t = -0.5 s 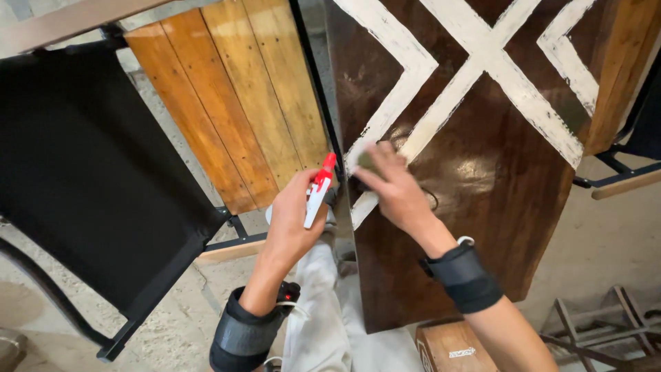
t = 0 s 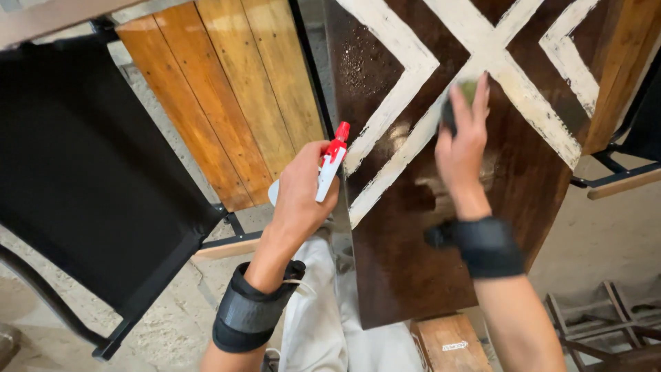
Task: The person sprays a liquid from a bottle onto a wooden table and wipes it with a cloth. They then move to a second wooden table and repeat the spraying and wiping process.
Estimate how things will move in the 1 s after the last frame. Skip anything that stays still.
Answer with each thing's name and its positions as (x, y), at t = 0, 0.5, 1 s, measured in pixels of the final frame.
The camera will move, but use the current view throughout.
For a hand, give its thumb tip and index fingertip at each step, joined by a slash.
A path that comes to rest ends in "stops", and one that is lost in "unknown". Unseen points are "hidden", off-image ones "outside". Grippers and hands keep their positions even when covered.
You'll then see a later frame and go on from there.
white spray bottle with red nozzle: (322, 169) (302, 191) (314, 191)
dark green cloth: (460, 103) (345, 123) (351, 93)
left hand: (331, 173)/(333, 147) (310, 196)/(311, 169) (323, 194)/(324, 167)
right hand: (446, 120)/(450, 83) (348, 146)/(315, 123) (343, 114)/(320, 94)

